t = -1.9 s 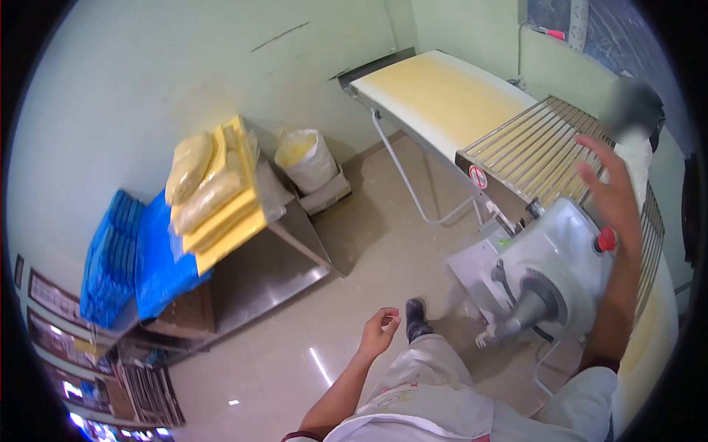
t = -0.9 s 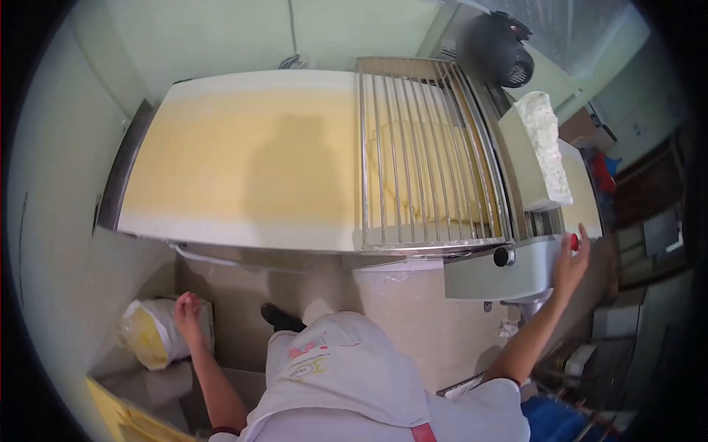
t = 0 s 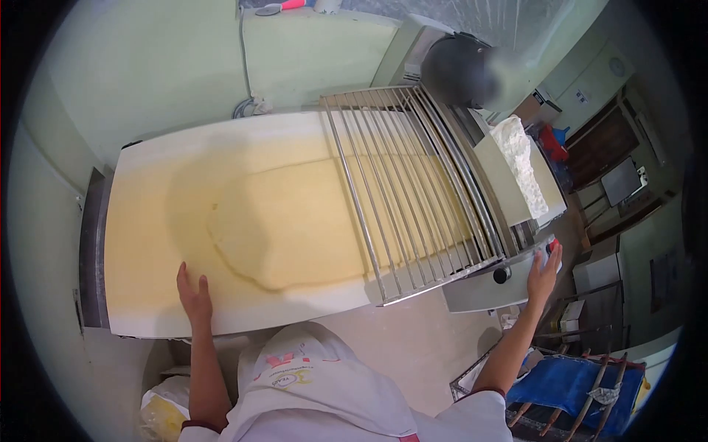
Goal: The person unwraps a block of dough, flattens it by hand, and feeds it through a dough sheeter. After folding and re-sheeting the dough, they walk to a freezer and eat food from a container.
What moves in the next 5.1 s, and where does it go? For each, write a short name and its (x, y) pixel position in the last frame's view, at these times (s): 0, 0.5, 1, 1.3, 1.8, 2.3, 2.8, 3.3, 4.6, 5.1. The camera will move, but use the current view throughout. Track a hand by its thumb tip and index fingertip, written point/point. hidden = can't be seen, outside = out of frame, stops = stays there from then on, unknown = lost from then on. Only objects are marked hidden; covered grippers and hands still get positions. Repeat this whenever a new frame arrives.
yellow dough sheet: (332, 223) (332, 223) (194, 238) (183, 240) (194, 246) (189, 258) (191, 260) (194, 256) (199, 255) (210, 260)
left hand: (200, 278)/(182, 264) (157, 265)/(133, 261) (114, 268)/(97, 267) (104, 242)/(95, 248) (103, 238)/(100, 235) (102, 253)/(100, 252) (98, 274)/(93, 272) (112, 287)/(107, 285) (108, 277)/(104, 277) (103, 224)/(98, 213)
right hand: (541, 254)/(559, 243) (543, 253)/(557, 244) (456, 196)/(466, 186) (139, 193)/(128, 182) (106, 227)/(103, 226) (105, 226)/(102, 225) (113, 212)/(112, 205) (118, 205)/(120, 202) (109, 224)/(106, 219) (129, 204)/(130, 197)

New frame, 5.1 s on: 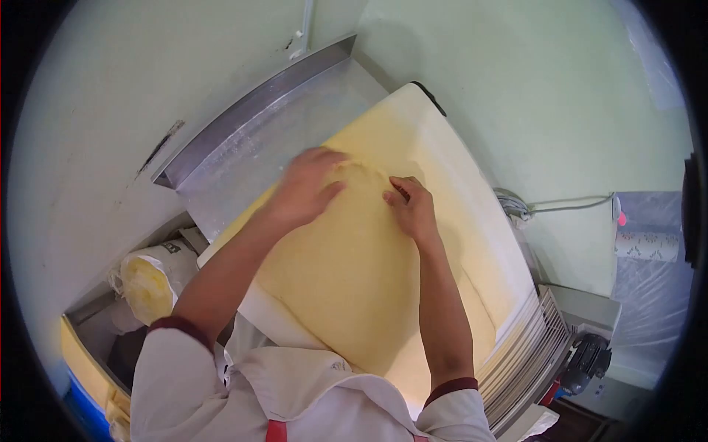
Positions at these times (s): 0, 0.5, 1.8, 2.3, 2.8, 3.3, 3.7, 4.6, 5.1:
yellow dough sheet: (365, 282) (396, 293) (437, 334) (447, 345) (444, 349) (442, 350) (434, 340) (417, 332) (403, 319)
left hand: (342, 188)/(348, 161) (393, 195)/(394, 187) (494, 342)/(496, 337) (486, 364)/(491, 362) (471, 380)/(474, 380) (454, 396)/(455, 394) (441, 408)/(441, 405) (363, 375)/(364, 370) (335, 354)/(339, 349)
right hand: (387, 195)/(392, 181) (435, 250)/(439, 241) (489, 353)/(492, 357) (477, 377)/(482, 378) (461, 391)/(464, 392) (446, 397)/(450, 397) (426, 406)/(429, 404) (395, 401)/(384, 385) (371, 388)/(357, 367)

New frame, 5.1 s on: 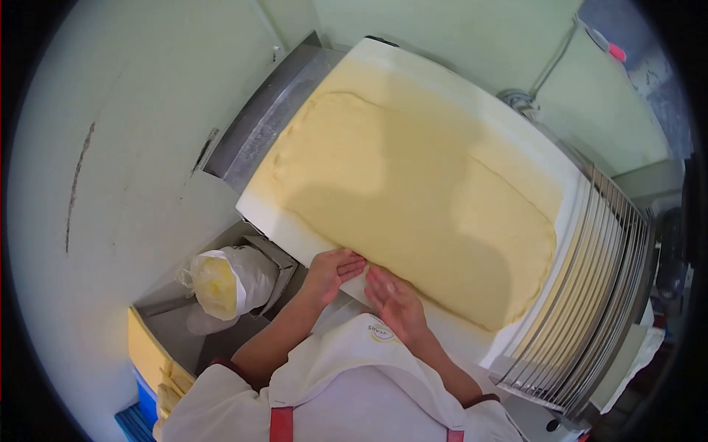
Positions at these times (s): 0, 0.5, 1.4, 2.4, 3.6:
yellow dough sheet: (409, 204) (388, 193) (343, 161) (328, 152) (511, 317)
left hand: (346, 250)/(356, 253) (296, 208)/(305, 212) (272, 178)/(266, 186) (277, 166)/(268, 162) (483, 357)/(502, 337)
right hand: (388, 284)/(377, 270) (326, 245)/(320, 230) (291, 201)/(293, 185) (322, 104)/(325, 95) (456, 405)/(460, 405)

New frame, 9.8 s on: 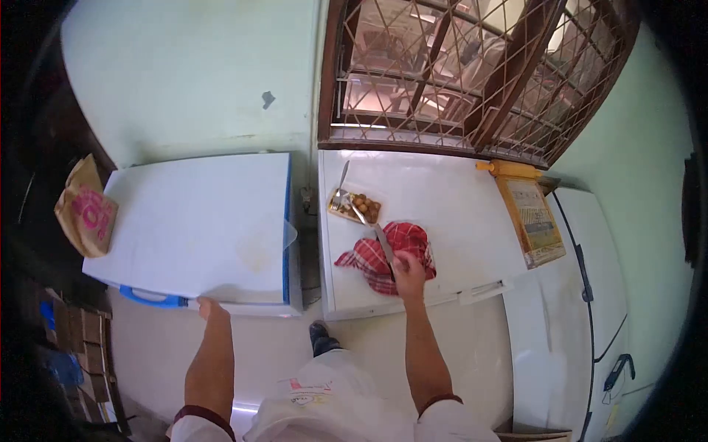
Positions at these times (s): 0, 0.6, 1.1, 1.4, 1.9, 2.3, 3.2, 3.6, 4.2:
metal fork: (361, 215) (361, 202) (380, 199) (371, 200) (389, 195) (389, 213) (410, 190) (375, 195) (370, 204)
round brown piece of food: hidden hidden hidden hidden (355, 189) (355, 220) hidden hidden hidden
right hand: (395, 261)/(398, 256) (360, 199)/(361, 195) (370, 186)/(367, 182) (362, 187)/(360, 184) (393, 185)/(390, 187) (401, 169)/(401, 169) (429, 174)/(421, 173) (372, 185)/(370, 182) (367, 192)/(364, 187)

